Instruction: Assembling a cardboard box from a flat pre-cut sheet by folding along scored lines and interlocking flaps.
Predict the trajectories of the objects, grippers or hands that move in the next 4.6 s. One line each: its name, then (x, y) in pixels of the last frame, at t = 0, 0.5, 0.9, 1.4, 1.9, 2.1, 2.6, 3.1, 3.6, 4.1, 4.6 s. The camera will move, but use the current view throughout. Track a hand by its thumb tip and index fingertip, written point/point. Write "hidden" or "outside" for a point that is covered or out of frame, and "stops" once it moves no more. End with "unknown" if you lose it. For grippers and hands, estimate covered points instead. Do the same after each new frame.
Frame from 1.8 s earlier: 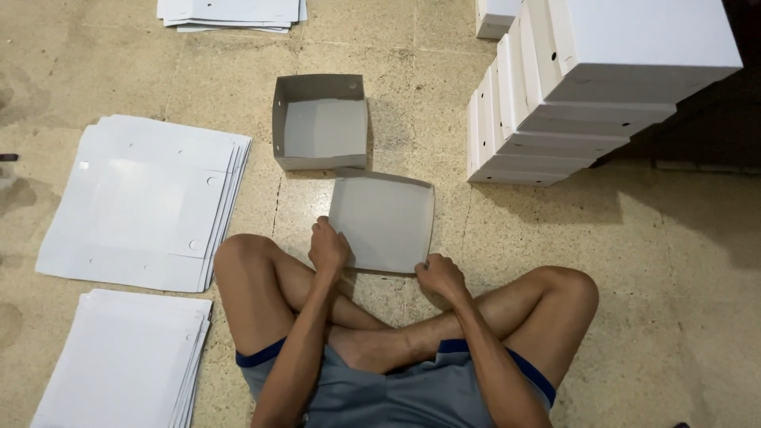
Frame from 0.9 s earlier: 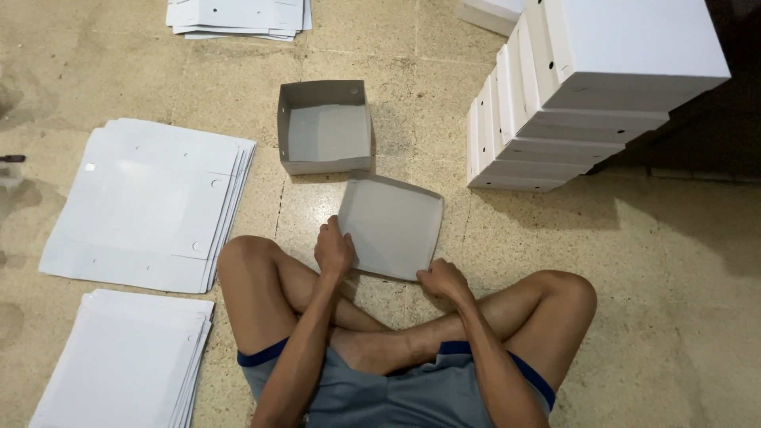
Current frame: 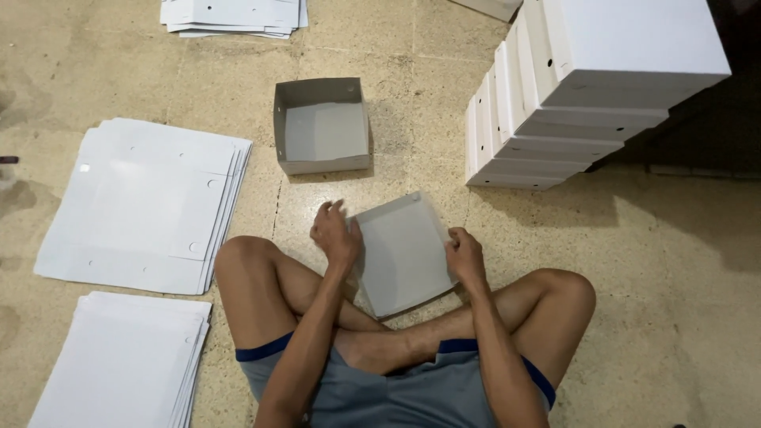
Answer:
left hand: (353, 220)/(343, 203) (351, 226)/(349, 217) (368, 224)/(362, 200) (368, 204)/(371, 203) (367, 206)/(376, 206) (366, 206)/(376, 206) (365, 206)/(376, 205) (368, 206)/(377, 205) (370, 205)/(378, 205) (374, 202)/(381, 206) (379, 208)/(379, 206)
right hand: (447, 244)/(452, 234) (440, 250)/(446, 247) (458, 225)/(459, 217) (456, 227)/(456, 225) (452, 231)/(452, 227) (450, 232)/(450, 227) (452, 230)/(454, 232) (451, 233)/(452, 230) (445, 236)/(450, 237) (449, 230)/(443, 230) (442, 240)/(438, 237)

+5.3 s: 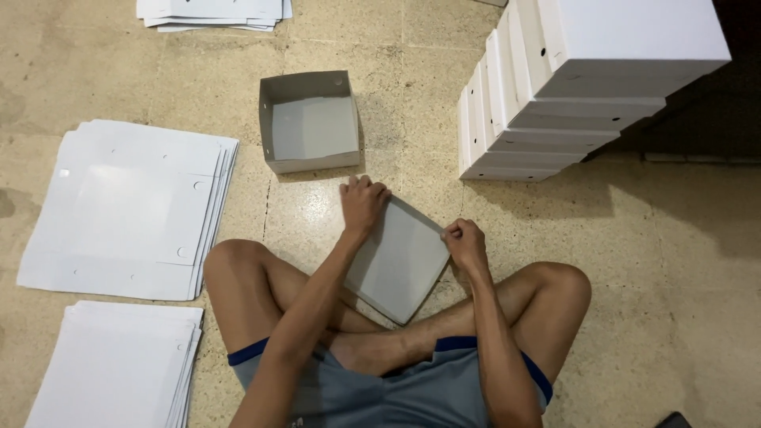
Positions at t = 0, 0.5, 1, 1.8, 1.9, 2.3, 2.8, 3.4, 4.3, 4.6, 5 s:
shallow grey cardboard box lid: (395, 257) (379, 239) (369, 232) (360, 230) (360, 229) (353, 220) (348, 215) (346, 214) (347, 217) (346, 217) (341, 214)
left hand: (389, 190)/(383, 191) (417, 193)/(417, 185) (417, 201)/(420, 191) (402, 284)/(401, 274) (399, 277)/(402, 273) (394, 264)/(395, 262) (389, 257)/(391, 253) (387, 254)/(391, 249) (388, 259)/(394, 253) (388, 259)/(392, 254) (381, 253)/(383, 249)
right hand: (443, 237)/(445, 236) (432, 261)/(440, 260) (414, 265)/(415, 269) (405, 260)/(412, 269) (404, 258)/(410, 268) (402, 239)/(398, 257) (399, 248)/(398, 253) (395, 247)/(394, 250) (398, 251)/(395, 256) (397, 248)/(395, 255) (388, 250)/(388, 256)

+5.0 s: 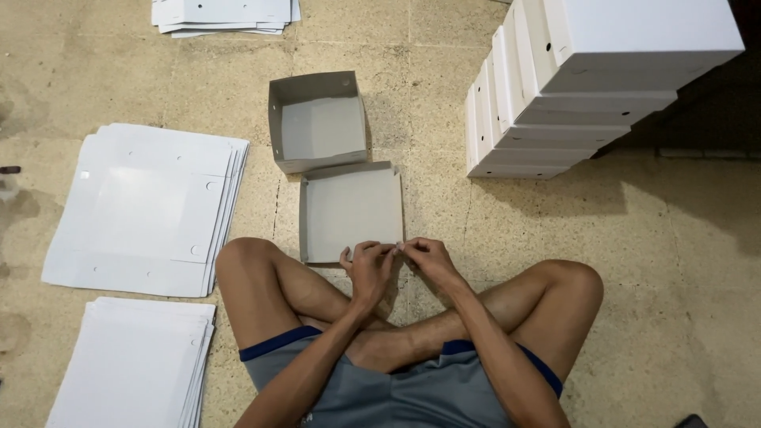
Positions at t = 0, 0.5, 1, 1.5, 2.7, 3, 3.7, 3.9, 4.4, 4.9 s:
shallow grey cardboard box lid: (352, 213) (353, 213) (351, 213) (349, 214) (369, 225) stops
left hand: (392, 250)/(393, 247) (392, 250)/(393, 250) (392, 250)/(395, 246) (390, 252)/(394, 248) (398, 268)/(404, 253) (393, 264)/(399, 255) (393, 262)/(397, 257) (392, 262)/(396, 257) (393, 262)/(397, 257) (395, 246)/(393, 243)
right hand: (398, 247)/(399, 253) (398, 245)/(401, 254) (396, 246)/(397, 254) (399, 249)/(393, 253) (410, 264)/(415, 273) (412, 267)/(419, 274) (415, 269)/(422, 276) (413, 272)/(421, 278) (410, 273)/(421, 272) (412, 270)/(421, 269)

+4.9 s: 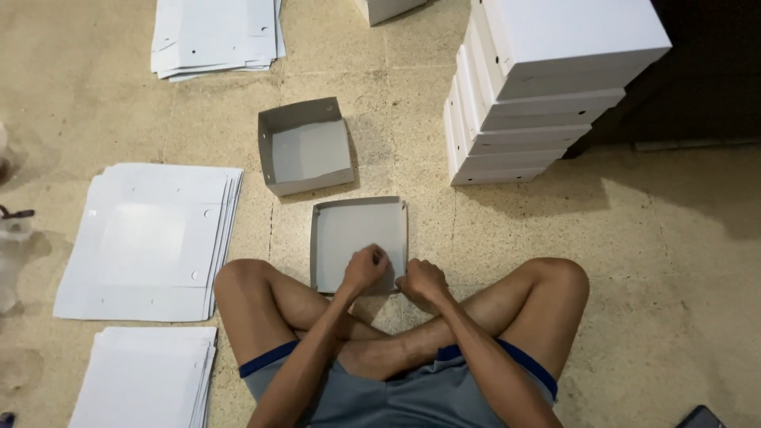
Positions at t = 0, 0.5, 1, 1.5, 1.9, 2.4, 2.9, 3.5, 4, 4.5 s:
shallow grey cardboard box lid: (359, 245) (362, 245) (360, 248) (360, 248) (351, 251) (351, 249) (349, 251) (348, 254) stops
left hand: (384, 260)/(383, 258) (403, 204)/(398, 213) (399, 209)/(399, 209) (414, 225)/(412, 226) (407, 232)/(405, 232) (404, 231)/(404, 226) (404, 234)/(406, 227) (404, 241)/(406, 235) stops
right hand: (401, 282)/(411, 280) (401, 284)/(413, 284) (406, 274)/(411, 285) (420, 237)/(416, 240) (415, 239)/(412, 240) (410, 229)/(407, 235) (410, 230)/(407, 237) (410, 238)/(408, 244) stops

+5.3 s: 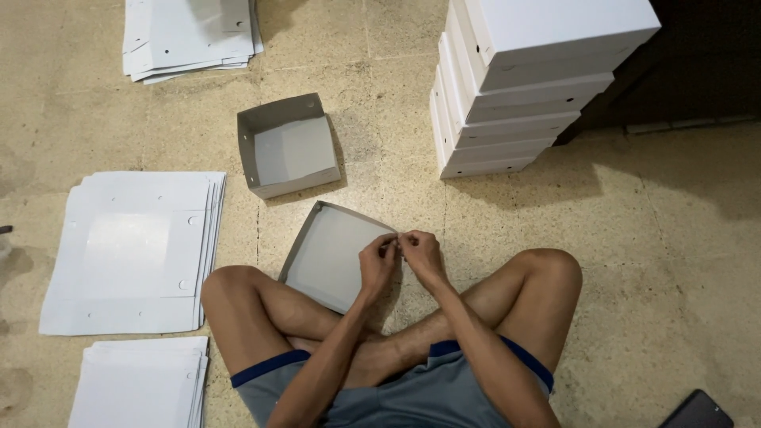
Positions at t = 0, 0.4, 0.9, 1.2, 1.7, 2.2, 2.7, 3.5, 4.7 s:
shallow grey cardboard box lid: (338, 258) (341, 257) (341, 256) (352, 262) (370, 263) (378, 263) stops
left hand: (394, 244)/(399, 238) (403, 245)/(404, 237) (403, 248)/(401, 243) (391, 248)/(390, 238) (332, 233)/(326, 213) (331, 220)/(338, 206) (330, 220)/(344, 213) (338, 228)/(345, 215) (335, 220)/(348, 214)
right hand: (403, 239)/(398, 246) (402, 237)/(403, 258) (400, 239)/(402, 255) (411, 238)/(413, 249) (419, 230)/(422, 232) (422, 218)/(416, 209) (425, 219)/(408, 212) stops

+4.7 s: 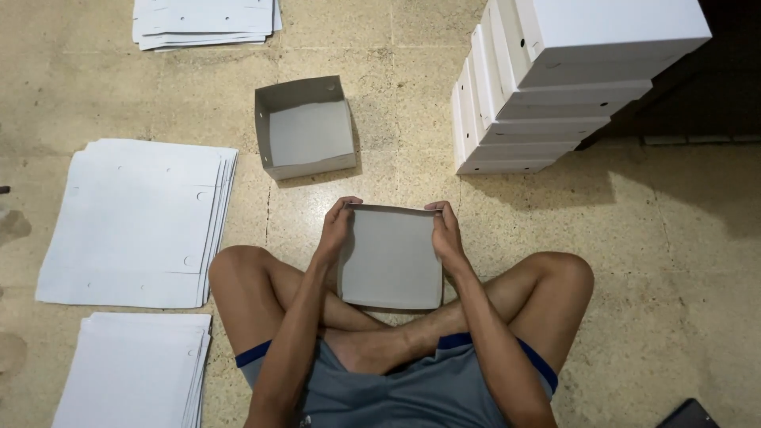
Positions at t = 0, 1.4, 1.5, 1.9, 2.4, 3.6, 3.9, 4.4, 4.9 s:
shallow grey cardboard box lid: (390, 257) (391, 259) (390, 260) (391, 260) (396, 247) (389, 189) (386, 189) (384, 185) (383, 183)
left hand: (350, 209)/(362, 204) (348, 211)/(360, 209) (347, 211)/(359, 210) (348, 211)/(360, 210) (360, 240)/(359, 223) (357, 232)/(347, 201) (348, 229)/(345, 196) (342, 224)/(335, 190) (337, 225)/(332, 185)
right hand: (437, 215)/(425, 210) (437, 216)/(425, 212) (437, 216)/(424, 213) (437, 217)/(425, 213) (446, 212)/(440, 201) (437, 221)/(440, 211) (432, 221)/(430, 214) (430, 225)/(434, 191) (433, 225)/(436, 188)

